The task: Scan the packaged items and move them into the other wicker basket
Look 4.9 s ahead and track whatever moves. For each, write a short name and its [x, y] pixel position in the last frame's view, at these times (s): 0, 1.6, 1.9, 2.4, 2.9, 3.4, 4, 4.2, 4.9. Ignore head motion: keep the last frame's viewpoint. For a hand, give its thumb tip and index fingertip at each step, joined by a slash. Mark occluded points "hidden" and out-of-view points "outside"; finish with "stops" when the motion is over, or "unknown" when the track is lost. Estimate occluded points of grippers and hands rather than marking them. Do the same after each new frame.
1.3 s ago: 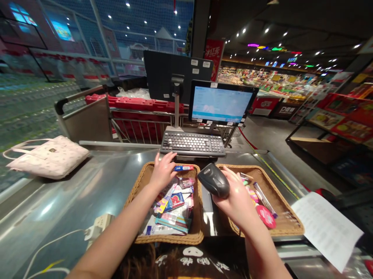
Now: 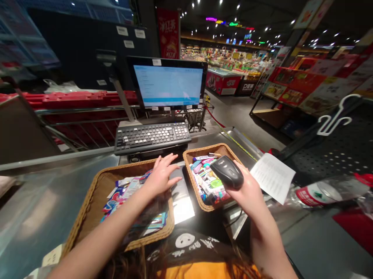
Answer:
black barcode scanner: [227, 172] [264, 171] [264, 172] [253, 171] [227, 168] [193, 170] [172, 178] [169, 181] [150, 192]
round red container: [226, 195] [235, 184] [233, 173] [220, 151] [192, 141] [155, 135] [135, 142] [130, 145] [111, 182]
left hand: [181, 179]/[180, 170] [233, 178]/[232, 171] [227, 169]/[226, 170] [211, 149]/[209, 150] [182, 142]/[181, 142] [144, 139]/[145, 139] [121, 146]/[122, 145] [116, 149]/[117, 149] [96, 186]/[98, 188]
right hand: [225, 183]/[227, 165] [260, 180]/[262, 165] [261, 181]/[262, 166] [251, 181]/[251, 165] [229, 181]/[225, 163] [198, 183]/[189, 168] [178, 192]/[168, 174] [175, 194]/[165, 177] [157, 205]/[145, 191]

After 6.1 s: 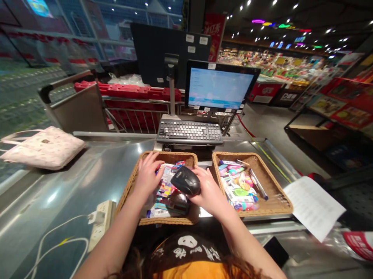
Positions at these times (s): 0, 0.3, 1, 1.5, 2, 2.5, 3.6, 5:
black barcode scanner: [186, 181] [231, 174] [269, 171] [268, 170] [267, 171] [260, 165] [197, 170] [198, 179]
white and yellow packaged item: hidden hidden hidden hidden [226, 165] [220, 151] [165, 145] [178, 188]
left hand: [164, 167]/[166, 164] [208, 171]/[212, 167] [231, 184]/[234, 177] [230, 177]/[231, 179] [229, 159]/[228, 164] [214, 149]/[214, 154] [148, 149]/[151, 155] [170, 193]/[169, 199]
right hand: [189, 194]/[184, 176] [232, 184]/[229, 168] [267, 180]/[268, 167] [267, 179]/[267, 164] [266, 180]/[267, 166] [259, 176]/[259, 161] [203, 182]/[194, 166] [202, 191]/[194, 177]

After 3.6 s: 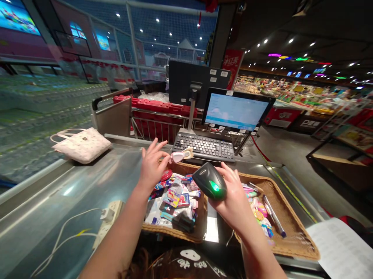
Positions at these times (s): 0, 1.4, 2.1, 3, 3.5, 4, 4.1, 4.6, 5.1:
black barcode scanner: [210, 181] [209, 192] [281, 201] [298, 206] [297, 204] [286, 188] [276, 185] [237, 181] [224, 184]
white and yellow packaged item: [182, 155] [186, 200] hidden hidden hidden [189, 217] stops
long clear pen packet with blue end: hidden hidden hidden hidden [256, 197] [262, 164] [256, 158] [222, 151] [205, 150]
left hand: [169, 156]/[170, 161] [179, 203]/[177, 209] [228, 198]/[230, 199] unknown
right hand: [215, 195]/[207, 178] [212, 205]/[205, 189] [278, 213]/[279, 195] [298, 220]/[297, 199] [292, 213]/[296, 196] [279, 197]/[285, 179] [272, 195]/[274, 178] [239, 195]/[235, 177] [226, 197]/[222, 180]

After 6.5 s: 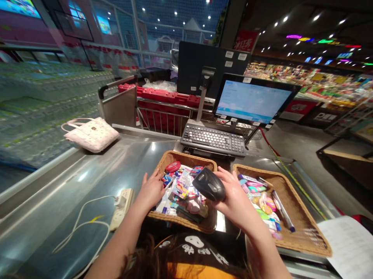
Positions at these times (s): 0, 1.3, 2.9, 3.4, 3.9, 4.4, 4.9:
black barcode scanner: [209, 185] [313, 203] [315, 199] [329, 208] [334, 200] [305, 177] [271, 174]
long clear pen packet with blue end: [161, 194] [166, 187] stops
light blue tube pack: hidden hidden hidden [259, 192] [274, 169] [255, 142] [233, 139]
left hand: [164, 187]/[163, 192] [249, 180]/[247, 177] unknown
right hand: [215, 198]/[206, 182] [312, 217]/[311, 198] [314, 212]/[313, 194] [323, 218]/[328, 201] [325, 208]/[334, 190] [298, 187]/[303, 167] [270, 187]/[265, 169]

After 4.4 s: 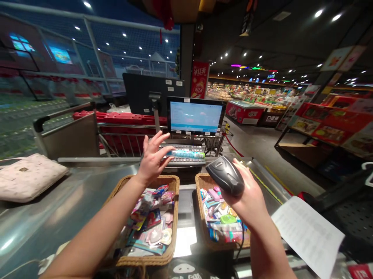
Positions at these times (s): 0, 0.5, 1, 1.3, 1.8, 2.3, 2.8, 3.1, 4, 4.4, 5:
black barcode scanner: [225, 176] [201, 181] [193, 187] [185, 191] [178, 196] [184, 201] [205, 208] [243, 201] [264, 186] stops
light blue tube pack: [187, 154] [167, 155] [158, 164] [152, 182] [153, 204] [162, 207] stops
left hand: [173, 156]/[175, 151] [153, 157]/[155, 151] [146, 167]/[149, 161] [140, 183]/[144, 178] [145, 201]/[150, 196] [160, 201]/[166, 201] [186, 196]/[190, 192] [211, 188]/[209, 185] [225, 198]/[222, 195] [225, 196]/[224, 192] [221, 185]/[222, 185]
right hand: [222, 187]/[222, 168] [202, 193]/[196, 177] [195, 201]/[188, 185] [188, 205]/[182, 189] [181, 210]/[174, 195] [188, 215]/[181, 197] [209, 221]/[203, 196] [241, 212]/[241, 192] [261, 195]/[260, 180] stops

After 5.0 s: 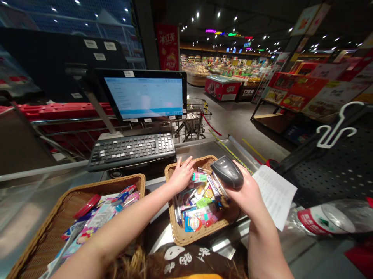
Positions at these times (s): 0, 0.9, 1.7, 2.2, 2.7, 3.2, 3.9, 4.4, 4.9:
black barcode scanner: [227, 172] [178, 189] [129, 208] [115, 210] [107, 214] [108, 220] [207, 191] [214, 178] [216, 175]
green and pink stick pack: [200, 177] [159, 161] [103, 170] [95, 188] [101, 204] [104, 200] stops
left hand: [191, 175]/[193, 174] [142, 165]/[143, 160] [85, 180]/[83, 172] [76, 200]/[77, 192] [88, 213]/[87, 209] [100, 203]/[104, 195] [191, 182]/[188, 178] unknown
right hand: [223, 183]/[225, 166] [179, 201]/[174, 180] [138, 224]/[121, 206] [121, 228]/[108, 211] [111, 232]/[101, 215] [114, 237]/[103, 215] [206, 204]/[206, 181] [213, 190]/[212, 171] [216, 186]/[215, 168]

